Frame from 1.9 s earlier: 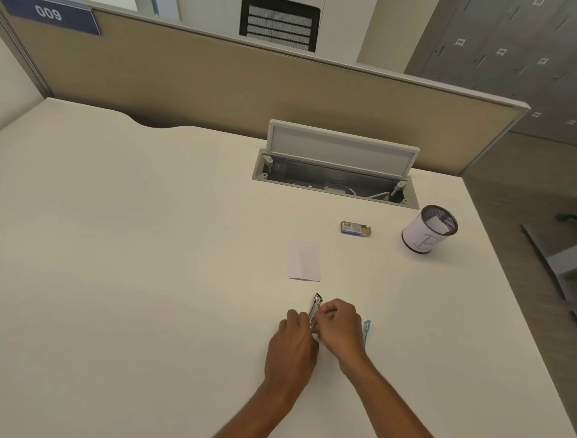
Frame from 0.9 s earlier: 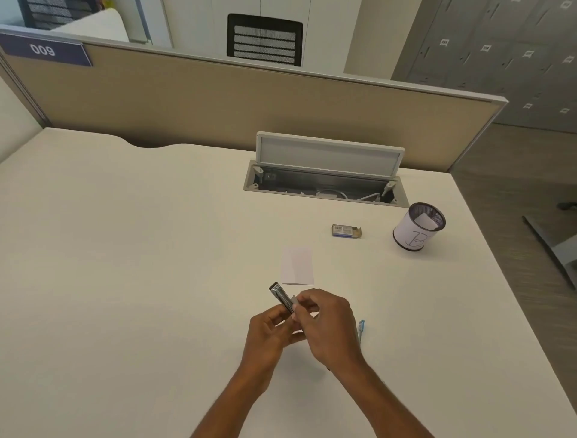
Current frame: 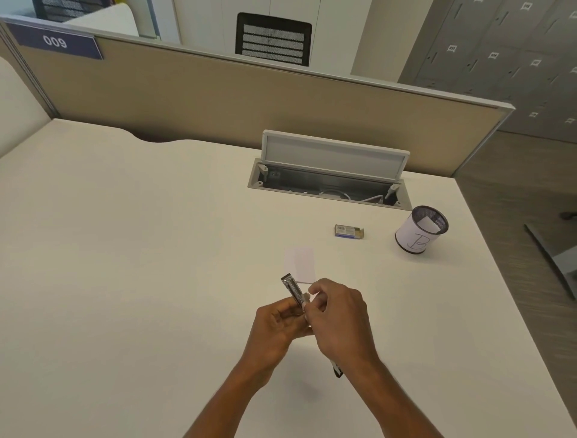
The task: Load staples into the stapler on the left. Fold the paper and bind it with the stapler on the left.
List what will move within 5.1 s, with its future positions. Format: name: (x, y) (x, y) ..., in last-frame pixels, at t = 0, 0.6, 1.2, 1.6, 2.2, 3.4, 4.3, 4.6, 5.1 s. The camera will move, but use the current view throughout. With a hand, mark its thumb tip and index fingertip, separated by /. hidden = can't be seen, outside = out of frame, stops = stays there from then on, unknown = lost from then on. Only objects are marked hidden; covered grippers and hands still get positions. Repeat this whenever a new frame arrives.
silver stapler with black tips: (302, 305) (313, 330) (317, 345) (308, 345) (307, 340) (355, 306) (295, 321) (305, 337) (305, 337)
left hand: (313, 310)/(318, 297) (316, 317)/(324, 305) (314, 325)/(322, 322) (305, 316)/(316, 312) (301, 314)/(312, 305) (312, 327)/(319, 334) (298, 268)/(295, 247) (292, 267)/(295, 256) (311, 271)/(307, 250)
right hand: (306, 298)/(305, 294) (313, 303)/(309, 306) (293, 303)/(295, 284) (300, 315)/(307, 276) (302, 389)/(307, 292) (362, 275)/(339, 282) (285, 316)/(305, 313) (309, 286)/(322, 293) (317, 266)/(316, 265)

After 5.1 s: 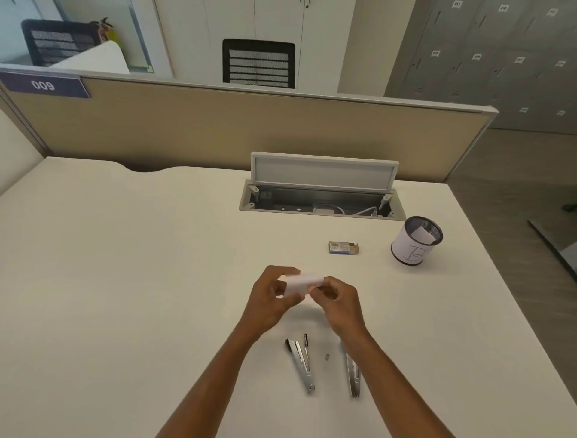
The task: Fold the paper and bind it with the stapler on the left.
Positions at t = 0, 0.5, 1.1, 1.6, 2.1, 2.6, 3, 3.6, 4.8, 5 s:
silver stapler with black tips: (301, 364) (301, 364) (301, 364) (301, 364) (301, 364) (301, 364) (301, 364) (301, 364) (327, 320) (331, 317)
small white paper: (302, 284) (314, 278) (318, 285) (315, 278) (322, 279) (323, 276) (306, 275) (305, 271) (301, 296) (308, 296)
left hand: (304, 295)/(298, 273) (302, 275)/(305, 270) (292, 279)/(311, 269) (303, 275)/(305, 259) (308, 275)/(309, 253) (310, 258)/(314, 249) (293, 258)/(297, 244) (289, 267)/(291, 259) (307, 279)/(306, 262) (317, 277)/(316, 263)
right hand: (310, 289)/(309, 287) (322, 280)/(322, 265) (325, 275)/(325, 271) (324, 277)/(326, 265) (324, 261)/(323, 260) (326, 255)/(325, 253) (354, 250)/(346, 248) (335, 251)/(324, 267) (316, 296)/(313, 321) (319, 294)/(315, 320)

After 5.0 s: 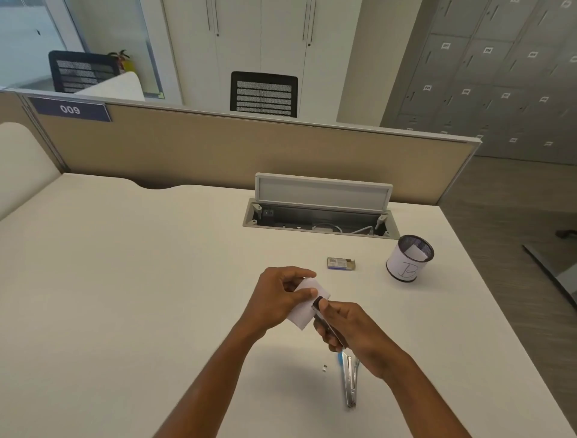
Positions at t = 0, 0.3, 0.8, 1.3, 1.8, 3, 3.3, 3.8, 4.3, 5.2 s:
silver stapler with black tips: (328, 321) (333, 321) (335, 317) (341, 328) (334, 315) (303, 360) (303, 361) (304, 361) (303, 371) (303, 371)
small white paper: (307, 303) (314, 302) (320, 302) (321, 299) (305, 279) (301, 284) (301, 287) (298, 290) (307, 279) (317, 279)
left hand: (315, 286)/(315, 273) (320, 277)/(327, 273) (320, 270)/(328, 276) (328, 290)/(328, 305) (295, 282)/(302, 285) (281, 296)/(295, 276) (282, 288)/(292, 279) (280, 295)/(289, 282) (294, 285)/(291, 263) (299, 281)/(297, 265)
right hand: (317, 300)/(314, 325) (321, 298)/(317, 323) (326, 296)/(325, 318) (327, 292)/(324, 319) (335, 298)/(318, 307) (286, 399)/(313, 385) (288, 399)/(315, 386) (295, 353)/(316, 348) (325, 284)/(320, 289) (336, 281)/(330, 271)

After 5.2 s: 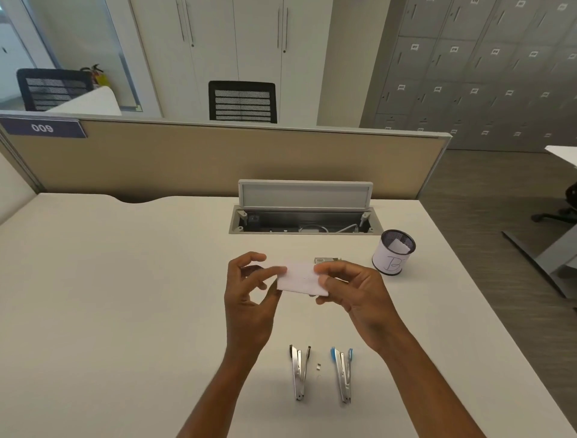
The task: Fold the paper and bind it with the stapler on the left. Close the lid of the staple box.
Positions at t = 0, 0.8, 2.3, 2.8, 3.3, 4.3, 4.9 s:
small white paper: (302, 279) (404, 240) (398, 247) stops
left hand: (284, 282)/(282, 267) (255, 322)/(251, 307) (281, 289)/(273, 271) (307, 279)/(301, 262) (321, 264)/(317, 256) stops
right hand: (320, 279)/(313, 270) (415, 234)/(414, 230) (335, 277)/(342, 258) (343, 271)/(346, 265) (335, 263)/(333, 257) (337, 262)/(332, 262) (334, 268)/(330, 258)

